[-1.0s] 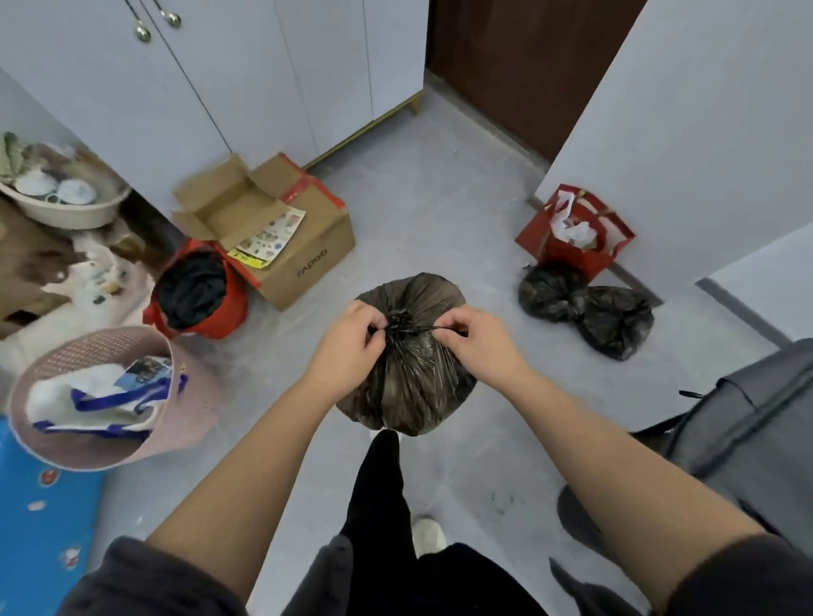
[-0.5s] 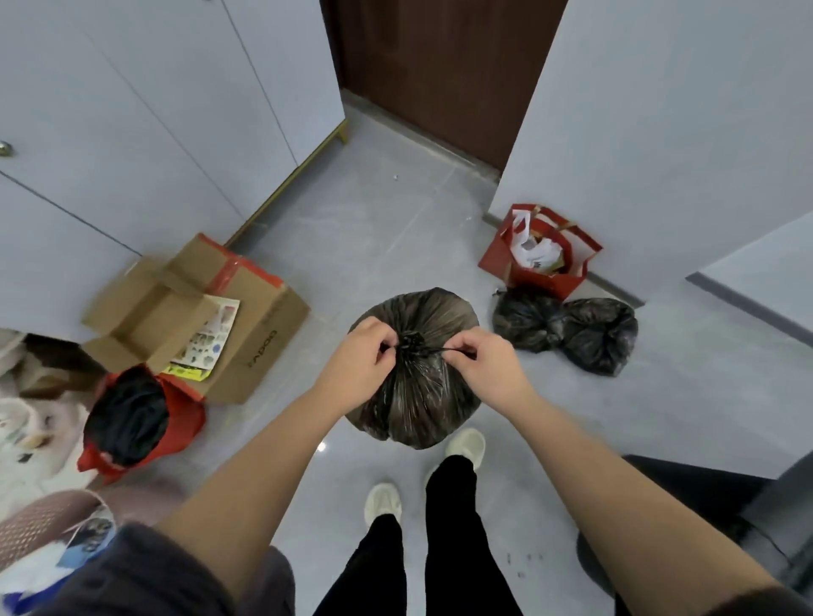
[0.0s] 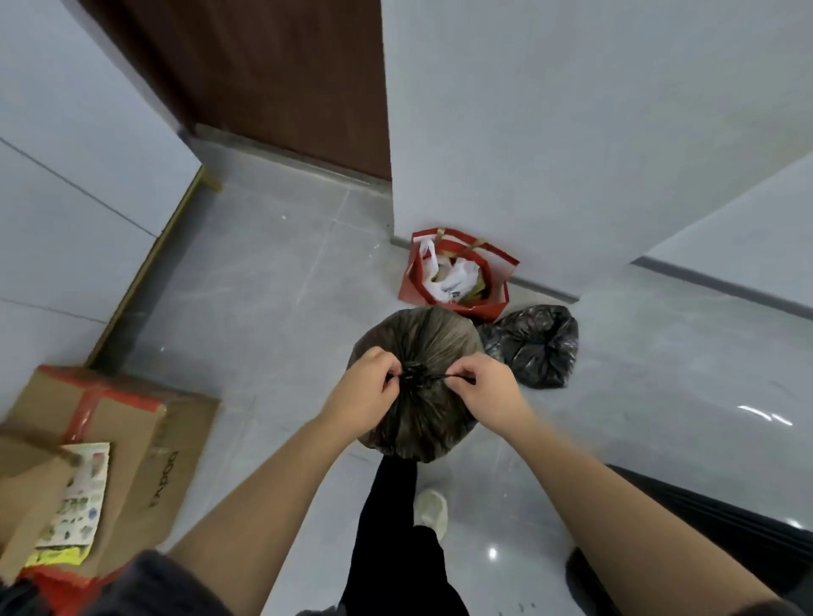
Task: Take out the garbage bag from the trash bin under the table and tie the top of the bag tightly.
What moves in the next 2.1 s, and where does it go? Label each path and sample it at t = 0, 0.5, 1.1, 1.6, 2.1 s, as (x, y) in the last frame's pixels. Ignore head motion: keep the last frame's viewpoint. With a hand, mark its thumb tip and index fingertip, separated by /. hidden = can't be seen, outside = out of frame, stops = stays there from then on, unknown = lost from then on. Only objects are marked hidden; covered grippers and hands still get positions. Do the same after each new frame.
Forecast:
tied black garbage bag: (417, 381) (496, 334) (552, 322) (547, 319) (540, 322)
left hand: (392, 373)/(398, 372) (489, 331)/(488, 333) (540, 319)/(539, 321) (527, 325)/(534, 310) (513, 334)/(531, 313)
right hand: (447, 380)/(445, 381) (520, 341)/(519, 342) (570, 326)/(566, 327) (553, 333)/(562, 314) (529, 343)/(541, 319)

